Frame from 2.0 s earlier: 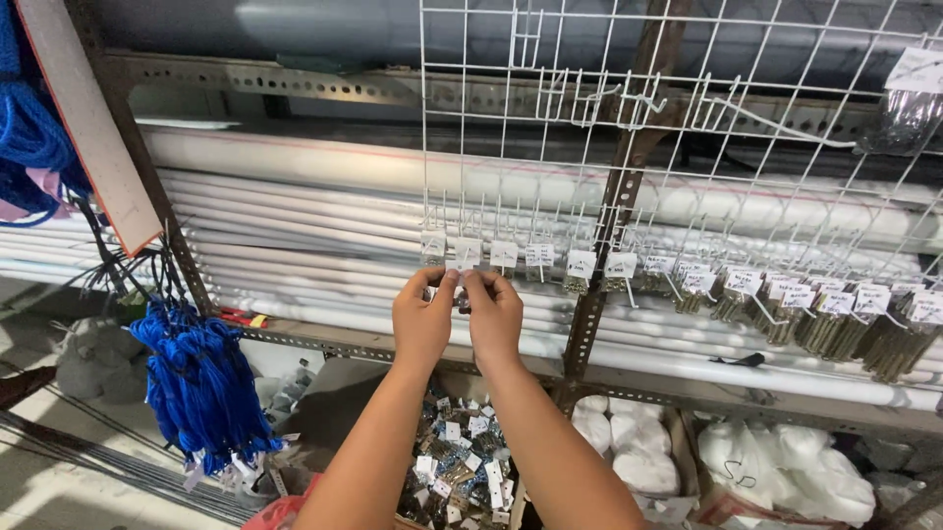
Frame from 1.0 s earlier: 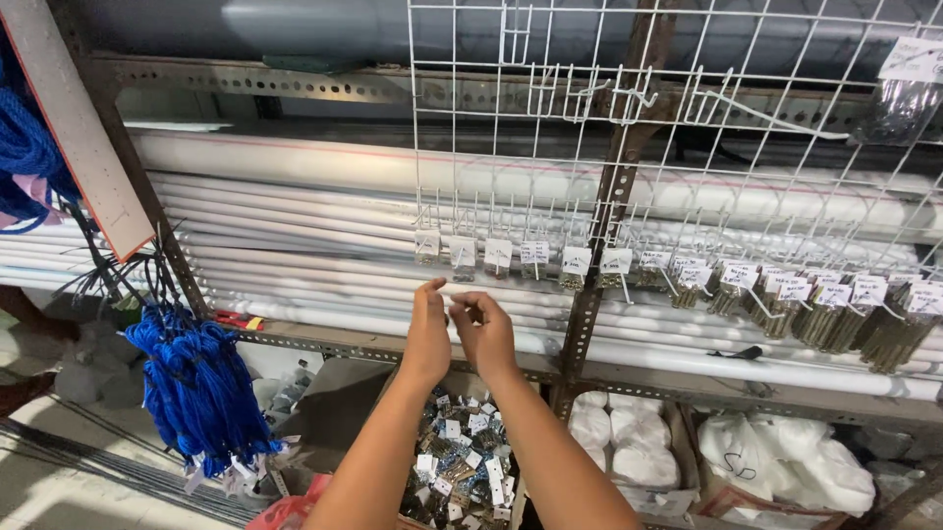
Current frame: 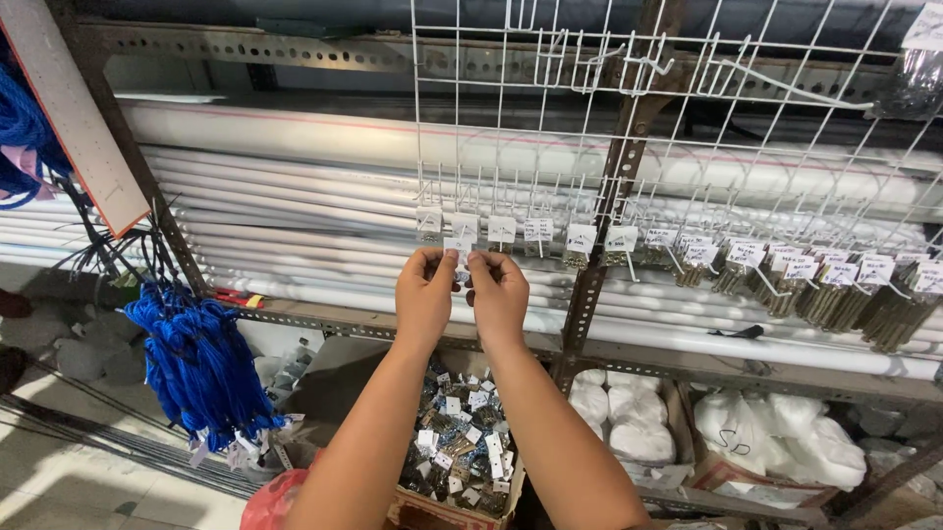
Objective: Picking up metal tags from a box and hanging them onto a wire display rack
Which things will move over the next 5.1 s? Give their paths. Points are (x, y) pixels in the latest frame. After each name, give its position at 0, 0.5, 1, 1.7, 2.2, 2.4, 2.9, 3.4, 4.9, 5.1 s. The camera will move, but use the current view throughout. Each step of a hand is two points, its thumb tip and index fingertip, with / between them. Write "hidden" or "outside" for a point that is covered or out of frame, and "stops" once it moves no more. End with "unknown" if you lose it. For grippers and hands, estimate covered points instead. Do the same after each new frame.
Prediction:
small blue screw packet with white tag: (460, 259) (458, 231) hidden hidden hidden hidden hidden hidden hidden hidden
small silver screw packet with white tag: hidden hidden hidden hidden hidden hidden hidden (437, 448) (465, 430) hidden
left hand: (452, 251)/(456, 258) (451, 232)/(453, 244) (424, 387)/(421, 393) (429, 455)/(417, 465) (437, 453)/(425, 469) (437, 453)/(425, 467) (436, 452)/(424, 465) (432, 441)/(424, 452) (461, 432)/(469, 427) (490, 433)/(484, 436)
right hand: (474, 257)/(469, 259) (476, 256)/(476, 261) (471, 399)/(471, 394) (483, 463)/(486, 473) (500, 457)/(490, 449) (496, 459)/(478, 450) (479, 448)/(472, 439) (448, 445)/(445, 444) (503, 426)/(504, 423) (505, 429)/(509, 420)

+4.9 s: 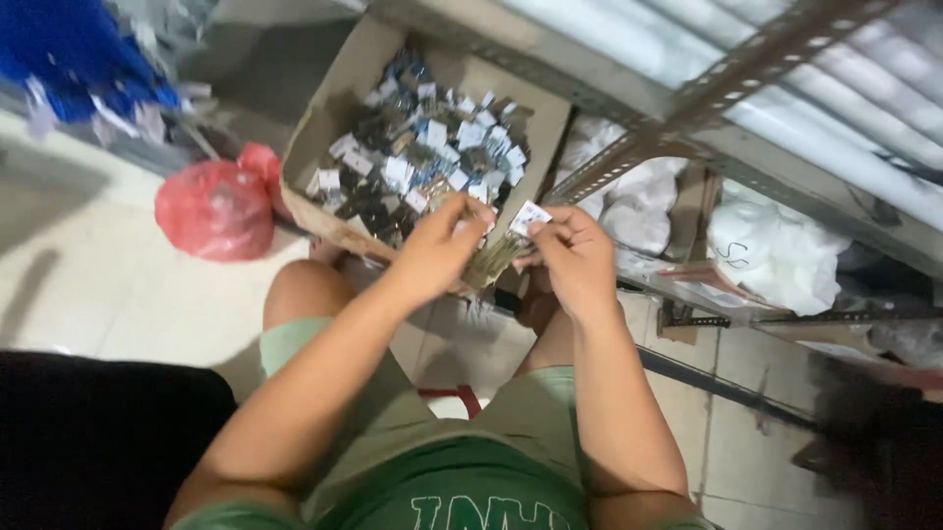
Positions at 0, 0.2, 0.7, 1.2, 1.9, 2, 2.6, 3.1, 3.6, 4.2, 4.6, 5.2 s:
long brass bolt packet with white tag: (508, 243) (537, 259) (635, 300) (932, 355) outside outside outside outside hidden hidden hidden hidden
small silver screw packet with white tag: (483, 225) hidden hidden hidden hidden hidden hidden (908, 289) (571, 293) (502, 339) (488, 317) (622, 26)
left hand: (479, 227)/(489, 220) (535, 255)/(520, 252) (633, 285)/(619, 286) outside/(921, 340) outside outside outside outside (598, 305)/(564, 267) (478, 322)/(481, 331) (485, 328)/(476, 309) outside
right hand: (534, 226)/(536, 219) (550, 244)/(556, 231) (637, 282)/(637, 291) (914, 328)/(901, 337) outside outside outside outside (576, 311)/(585, 302) (510, 322)/(506, 325) (508, 313)/(505, 302) outside

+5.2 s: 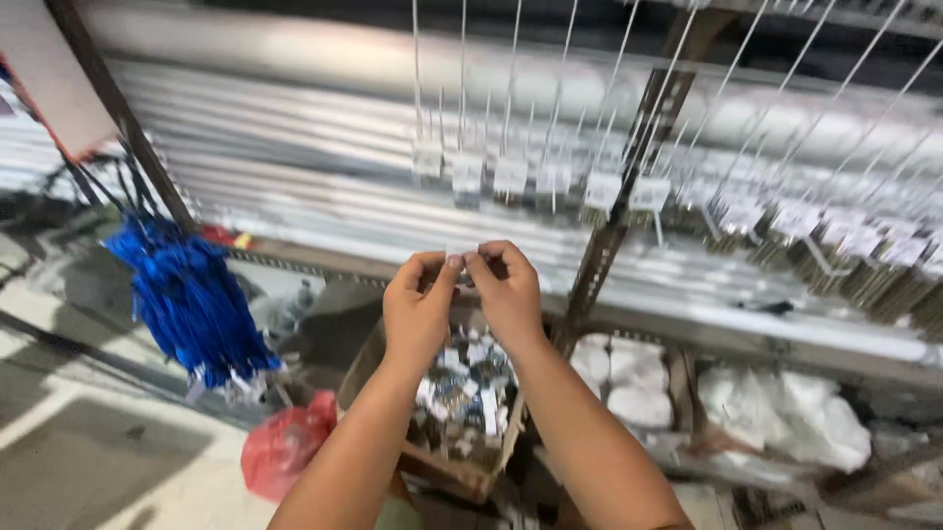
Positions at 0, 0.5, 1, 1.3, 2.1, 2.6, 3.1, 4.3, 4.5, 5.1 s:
small silver screw packet with white tag: (463, 274) (457, 224) (461, 229) (448, 377) hidden hidden hidden hidden hidden hidden
left hand: (452, 264)/(455, 265) (448, 199)/(457, 203) (461, 221)/(451, 221) (442, 373)/(439, 376) (398, 405)/(393, 400) (402, 403)/(396, 400) (402, 400)/(396, 399) (408, 400)/(403, 398) (429, 403)/(430, 393) (407, 393)/(380, 387)
right hand: (473, 257)/(472, 263) (466, 200)/(465, 209) (476, 227)/(491, 232) (457, 373)/(461, 370) (474, 458)/(479, 444) (472, 430)/(474, 437) (442, 384)/(445, 387) (464, 422)/(461, 415) (455, 407)/(447, 401) (460, 451)/(463, 448)

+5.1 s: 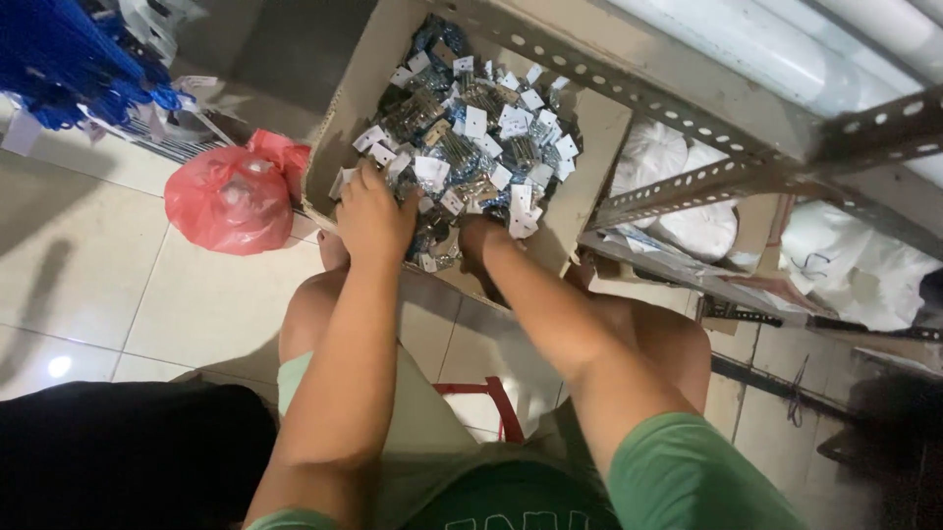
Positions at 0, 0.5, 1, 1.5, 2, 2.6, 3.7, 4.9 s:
short brass bolt packet with white tag: hidden hidden (422, 188) (417, 186) (435, 188) (433, 187) (431, 191) (463, 231)
short brass bolt packet with white tag: hidden hidden hidden hidden (470, 207) (470, 216) (454, 195) (631, 280)
left hand: (415, 189)/(373, 173) (423, 200)/(417, 185) (443, 189)/(429, 198) (430, 187)/(426, 200) (441, 198)/(440, 194) (431, 195)/(436, 191) (445, 199)/(441, 194) (491, 233)/(481, 247)
right hand: (471, 250)/(473, 246) (470, 255)/(474, 252) (458, 221)/(456, 198) (514, 247)/(518, 249) (486, 208)/(485, 199) (489, 227)/(473, 221) (471, 200)/(467, 183) (638, 275)/(654, 274)

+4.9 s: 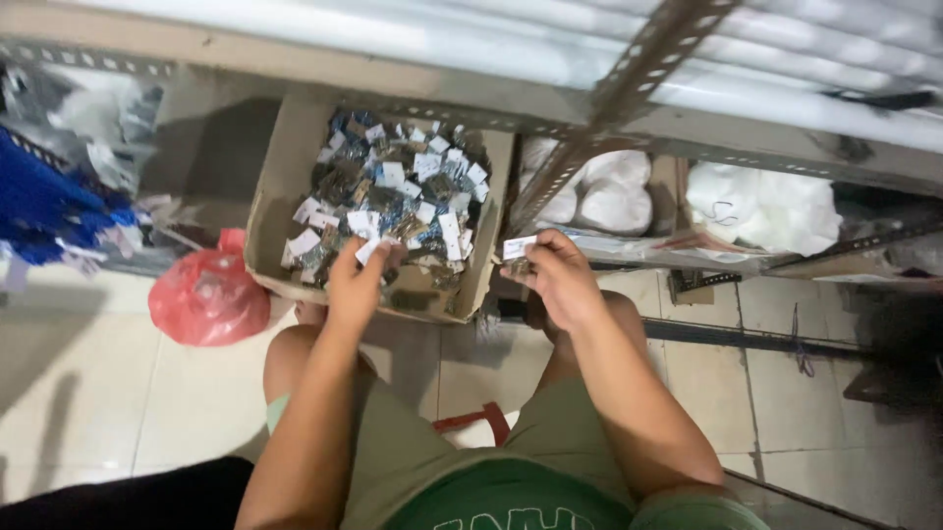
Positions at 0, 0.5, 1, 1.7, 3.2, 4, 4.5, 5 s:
short brass bolt packet with white tag: (370, 252) (485, 345) (505, 365) (537, 383) outside (820, 110) (731, 249) outside
short brass bolt packet with white tag: (519, 255) (535, 344) (567, 351) (609, 358) outside outside stops
left hand: (393, 248)/(390, 262) (526, 335)/(520, 331) (550, 359)/(539, 342) (592, 379)/(569, 362) outside (887, 69)/(822, 47) (722, 220)/(716, 218) outside
right hand: (523, 249)/(534, 244) (534, 311)/(542, 316) (564, 322)/(578, 332) (610, 330)/(615, 332) outside outside (770, 229)/(760, 234) outside

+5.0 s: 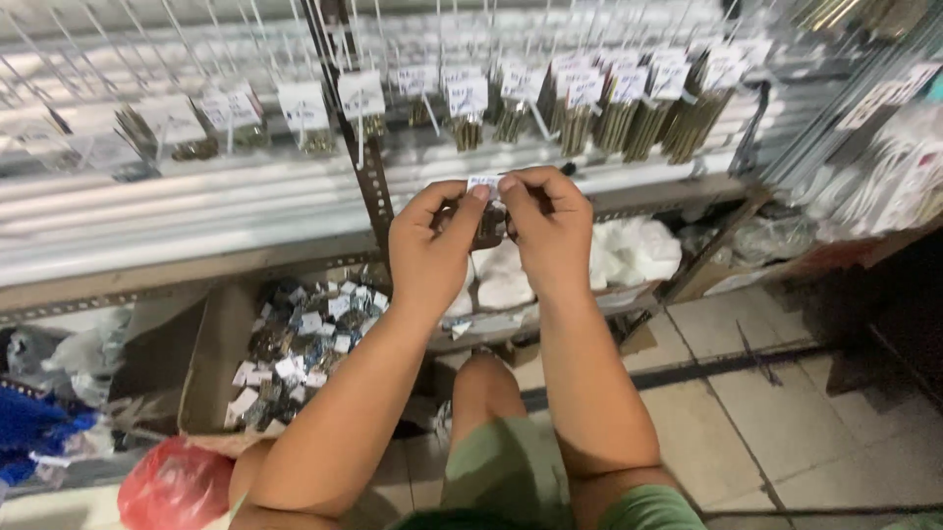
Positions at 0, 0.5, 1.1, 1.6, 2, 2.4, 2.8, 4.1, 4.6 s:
short brass bolt packet with white tag: (486, 206) (478, 146) (465, 110) hidden hidden hidden hidden hidden hidden
left hand: (474, 192)/(479, 200) (461, 136)/(464, 137) (446, 116)/(438, 147) (276, 336)/(278, 353) (301, 377)/(291, 391) (289, 373)/(284, 378) (288, 372)/(286, 377) (293, 373)/(285, 384) (297, 372)/(287, 383)
right hand: (507, 184)/(504, 189) (489, 125)/(486, 129) (480, 110)/(488, 114) (416, 335)/(417, 334) (378, 346)/(379, 342) (356, 351)/(373, 342) (361, 347)/(363, 343) (402, 381)/(406, 378) (401, 367)/(410, 361)

